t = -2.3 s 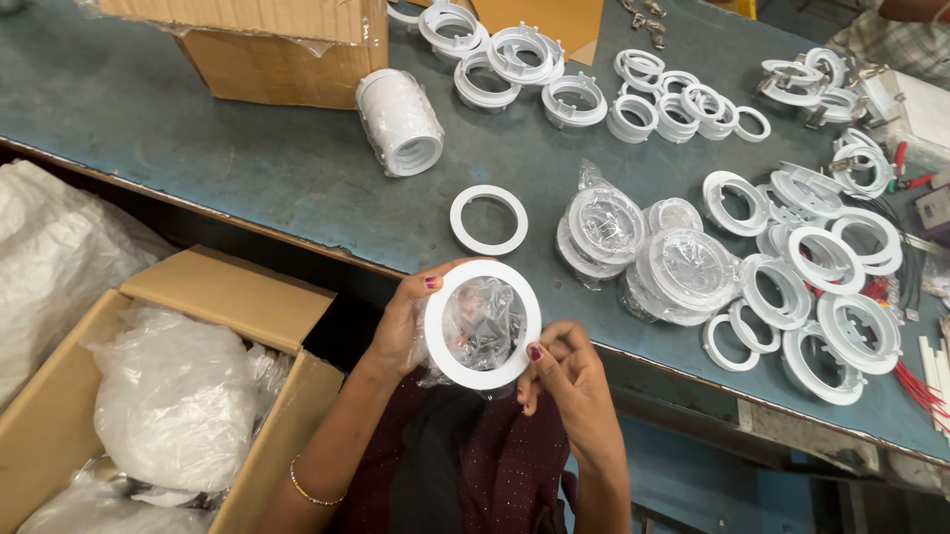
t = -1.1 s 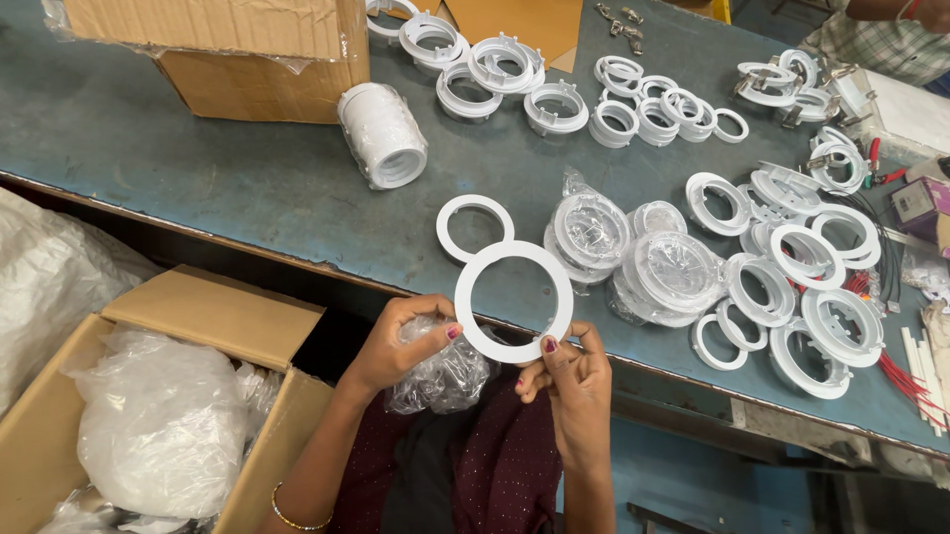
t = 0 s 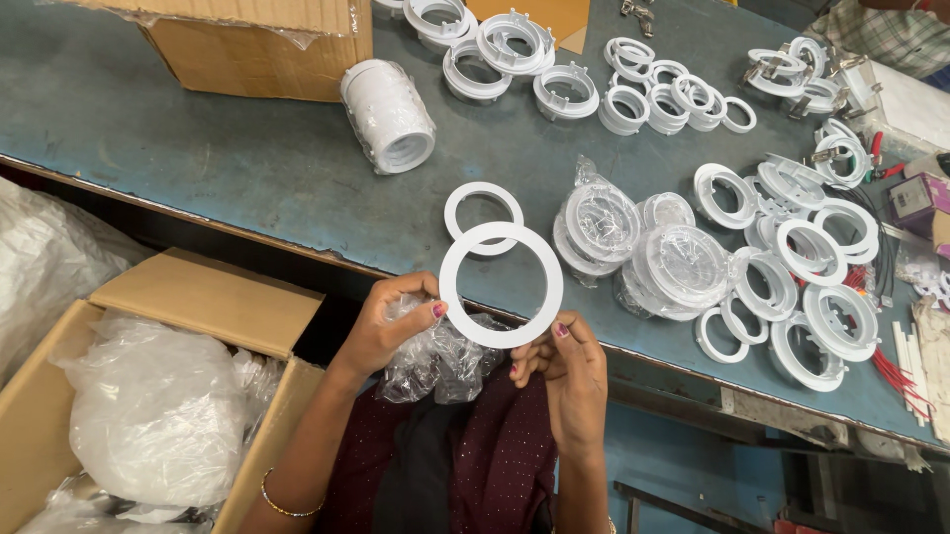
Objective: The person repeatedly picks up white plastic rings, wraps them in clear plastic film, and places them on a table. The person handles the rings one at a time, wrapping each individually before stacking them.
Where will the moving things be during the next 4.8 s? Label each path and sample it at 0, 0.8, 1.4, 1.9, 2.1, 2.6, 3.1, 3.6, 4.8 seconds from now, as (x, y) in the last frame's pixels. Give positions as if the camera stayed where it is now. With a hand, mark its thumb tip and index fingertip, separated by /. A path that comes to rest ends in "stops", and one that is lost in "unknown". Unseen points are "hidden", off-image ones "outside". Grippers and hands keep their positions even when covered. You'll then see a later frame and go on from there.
white plastic ring: (500, 285) (496, 292) (477, 311) (571, 222) (619, 93) (604, 23) (585, 14) (590, 40) (590, 40)
crumpled clear plastic film: (433, 359) (430, 361) (410, 368) (397, 250) (403, 239) (404, 234) (403, 234) (437, 265) (509, 323)
left hand: (442, 310)/(442, 316) (438, 316)/(435, 320) (412, 314)/(412, 323) (371, 207)/(379, 213) (376, 199)/(380, 206) (382, 203)/(385, 211) (376, 203)/(376, 215) (402, 247)/(430, 238) (499, 286)/(509, 279)
right hand: (564, 326)/(536, 331) (549, 316)/(534, 342) (537, 327)/(520, 332) (614, 262)/(597, 240) (656, 126)/(637, 122) (611, 32)/(610, 26) (585, 13)/(589, 19) (417, 342)/(422, 255) (522, 342)/(547, 305)

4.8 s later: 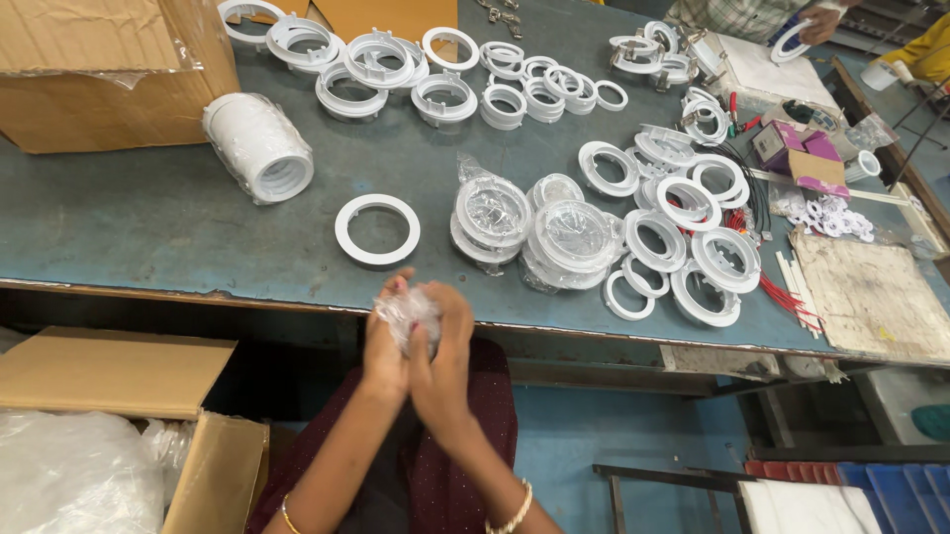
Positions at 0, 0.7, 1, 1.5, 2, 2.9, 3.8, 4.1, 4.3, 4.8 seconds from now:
crumpled clear plastic film: (407, 316) (360, 326) (338, 330) (432, 359) (424, 382) (420, 374) (373, 386) (377, 395) (372, 399) (413, 422)
white plastic ring with tabs: (574, 237) (574, 237) (571, 238) (493, 289) (456, 344) (448, 357) (447, 358) (451, 370) (447, 383) (469, 370)
white plastic ring with tabs: (576, 231) (576, 231) (572, 233) (499, 286) (466, 342) (455, 357) (452, 355) (454, 366) (449, 378) (470, 365)
clear plastic wrapper: (574, 234) (574, 234) (571, 235) (493, 288) (456, 344) (453, 362) (454, 354) (458, 367) (455, 380) (470, 367)
left hand: (395, 285)/(408, 277) (363, 280)/(357, 289) (353, 283)/(328, 303) (465, 329)/(471, 315) (455, 341)/(459, 349) (448, 343)/(441, 351) (419, 350)/(429, 347) (428, 381)/(420, 374) (425, 391)/(412, 383) (428, 363)/(460, 376)
right hand: (414, 328)/(430, 289) (495, 302)/(496, 280) (557, 279)/(569, 252) (498, 333)/(514, 321) (468, 358)/(465, 363) (477, 353)/(473, 353) (489, 360)/(494, 337) (485, 364)/(494, 314) (484, 369)/(487, 354) (505, 326)/(487, 325)

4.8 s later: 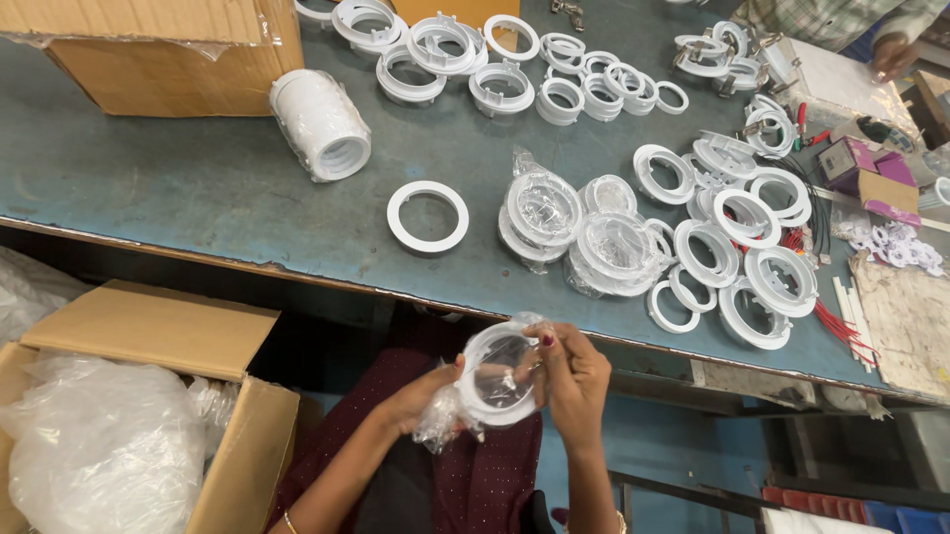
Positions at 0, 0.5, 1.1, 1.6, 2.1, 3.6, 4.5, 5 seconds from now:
crumpled clear plastic film: (441, 420) (422, 410) (424, 423) (433, 405) (392, 341) (417, 355) stops
white plastic ring with tabs: (502, 374) (489, 368) (499, 397) (504, 400) (614, 361) (450, 352) (445, 355) (443, 355)
white plastic ring with tabs: (503, 369) (492, 365) (501, 395) (506, 398) (628, 363) (579, 372) (558, 371) (550, 371)
clear plastic wrapper: (503, 371) (500, 379) (510, 393) (519, 394) (463, 303) (465, 315) (462, 308) (459, 306)
left hand: (462, 363)/(491, 379) (461, 375)/(468, 368) (472, 405)/(482, 391) (462, 365)/(475, 358) (399, 307)/(399, 298) (390, 347)/(396, 337) (384, 350)/(386, 342) (383, 354)/(385, 345)
right hand: (549, 337)/(529, 334) (549, 392)/(527, 376) (537, 412)/(539, 347) (548, 416)/(526, 393) (629, 398)/(613, 382) (629, 368)/(623, 389) (616, 367)/(608, 390) (607, 365)/(598, 389)

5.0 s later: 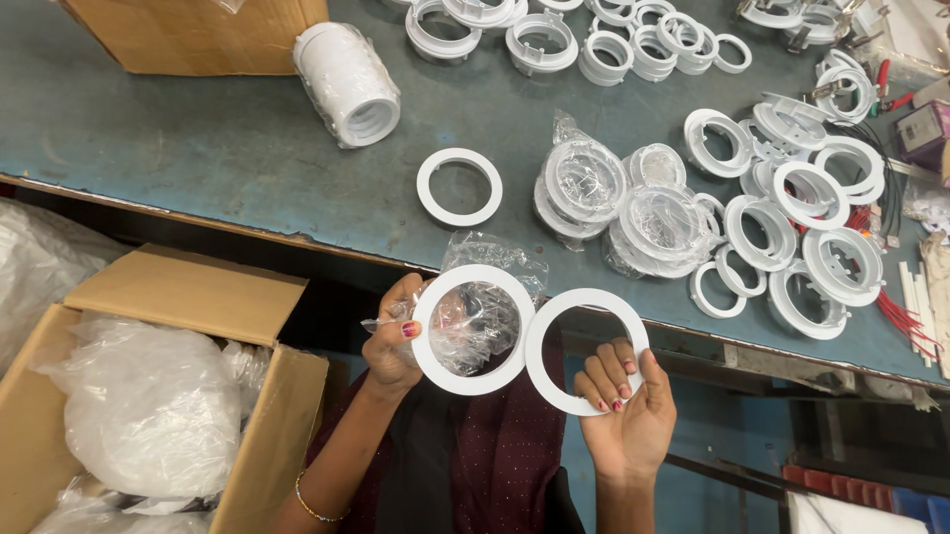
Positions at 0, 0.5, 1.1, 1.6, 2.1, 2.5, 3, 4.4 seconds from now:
crumpled clear plastic film: (447, 335) (443, 333) (438, 330) (441, 330) (450, 328) (460, 339) (467, 336) (457, 333)
white plastic ring with tabs: (586, 352) (582, 353) (577, 351) (583, 349) (619, 354) (549, 361) (552, 359) (543, 349)
clear plastic wrapper: (491, 279) (487, 283) (487, 283) (489, 282) (492, 283) (502, 292) (508, 289) (487, 279)
left hand: (412, 327)/(414, 316) (400, 327)/(404, 312) (394, 317)/(390, 307) (397, 315)/(391, 306) (410, 317)/(414, 308) (427, 325)/(429, 318) (416, 299)/(428, 316) (409, 302)/(421, 315)
right hand: (650, 349)/(639, 373) (653, 351)/(624, 368) (669, 360)/(599, 318) (667, 367)/(608, 323) (665, 369)/(649, 358) (548, 375)/(539, 358) (544, 383)/(536, 355) (533, 374)/(530, 354)

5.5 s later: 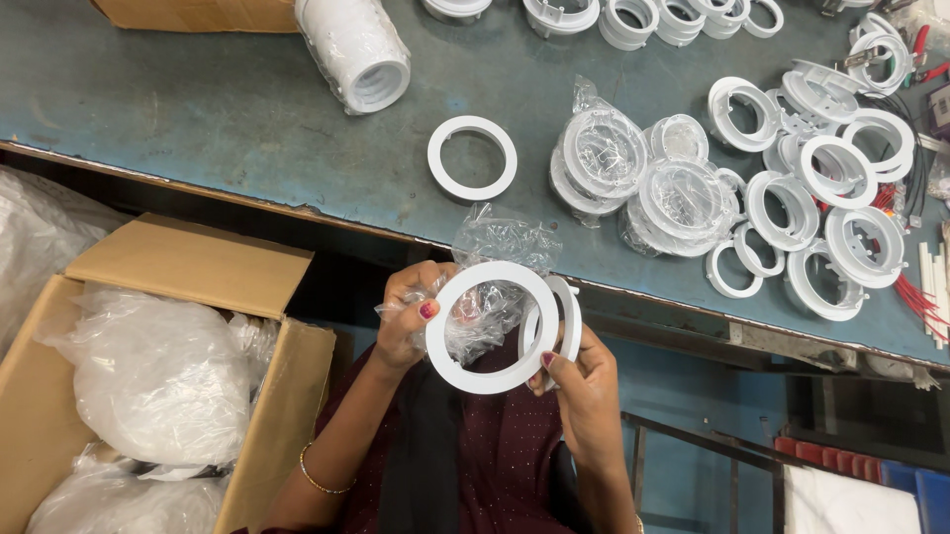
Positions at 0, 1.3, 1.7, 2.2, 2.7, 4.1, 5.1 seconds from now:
crumpled clear plastic film: (457, 323) (455, 327) (462, 329) (462, 331) (474, 327) (346, 278) (350, 296)
white plastic ring with tabs: (491, 328) (486, 328) (492, 332) (488, 332) (523, 324) (741, 91) (741, 123)
white plastic ring with tabs: (551, 332) (548, 334) (549, 339) (569, 338) (573, 322) (766, 94) (757, 114)
clear plastic wrapper: (503, 252) (501, 254) (509, 257) (507, 255) (488, 252) (351, 215) (363, 237)
white plastic ring with tabs: (604, 154) (604, 154) (604, 154) (604, 154) (604, 154) (604, 154) (616, 133)
white plastic ring with tabs: (606, 148) (606, 148) (606, 148) (606, 148) (606, 148) (606, 148) (628, 128)
clear plastic wrapper: (603, 147) (603, 147) (603, 147) (603, 147) (603, 147) (603, 147) (613, 128)
left hand: (431, 310)/(435, 310) (427, 305)/(430, 307) (431, 303)/(435, 310) (427, 309)/(432, 311) (495, 318)/(479, 330) (343, 239)/(342, 257) (359, 253)/(344, 234)
right hand: (546, 355)/(538, 327) (539, 358)/(534, 327) (542, 363)/(534, 340) (551, 359)/(543, 331) (525, 367)/(527, 341) (732, 106)/(753, 81) (652, 161)/(660, 150)

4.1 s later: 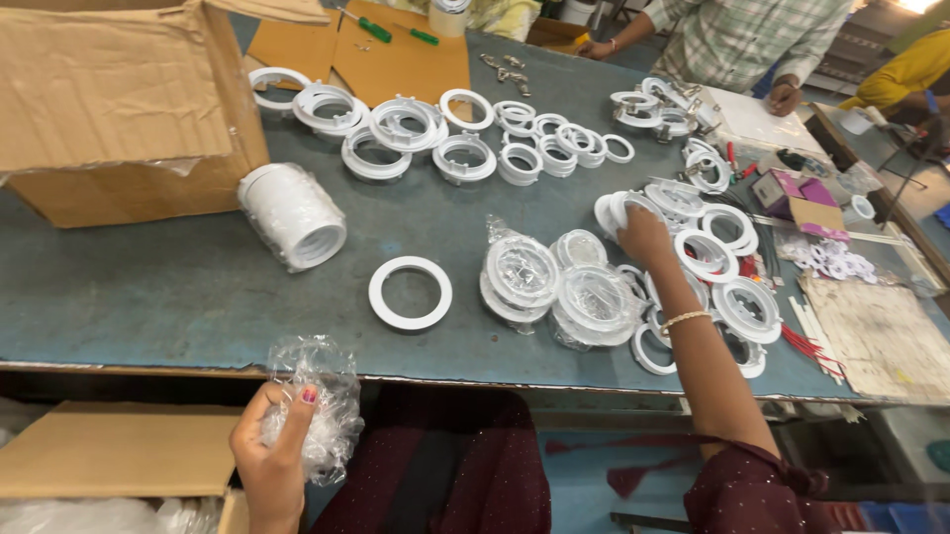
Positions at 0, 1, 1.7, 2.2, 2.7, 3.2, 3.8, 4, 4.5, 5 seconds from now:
crumpled clear plastic film: (312, 433) (318, 452) (440, 499) (453, 492) (453, 495) (460, 466) (472, 456) (506, 444) (492, 449) (466, 445)
white plastic ring with tabs: (620, 217) (625, 237) stops
clear plastic wrapper: (313, 371) (328, 390) hidden hidden hidden hidden hidden hidden hidden hidden
white plastic ring with tabs: (521, 273) (531, 267) (496, 442) (490, 412) (495, 425) (532, 437) (533, 432) (502, 450) (487, 460) (454, 454)
white plastic ring with tabs: (522, 267) (539, 264) (513, 441) (515, 416) (524, 429) (540, 436) (547, 432) (510, 451) (495, 461) (603, 427)
clear plastic wrapper: (520, 266) (528, 264) (506, 446) (517, 414) (521, 426) (537, 434) (499, 414) (534, 453) (524, 437) (513, 439)
left hand: (307, 395)/(306, 413) (325, 407)/(310, 391) (462, 437)/(477, 433) (458, 422)/(476, 418) (464, 438)/(478, 424) (474, 414)/(482, 413) (486, 424)/(474, 393) (510, 431)/(497, 396) (490, 423)/(491, 416) (464, 411)/(461, 411)
right hand: (618, 227)/(627, 208) (563, 286)/(567, 276) (520, 454)/(539, 396) (643, 413)/(649, 415) (583, 465)/(561, 429) (572, 476)/(559, 471) (540, 481)/(546, 462) (485, 518)/(496, 486) (474, 518)/(482, 510) (648, 433)/(658, 452)

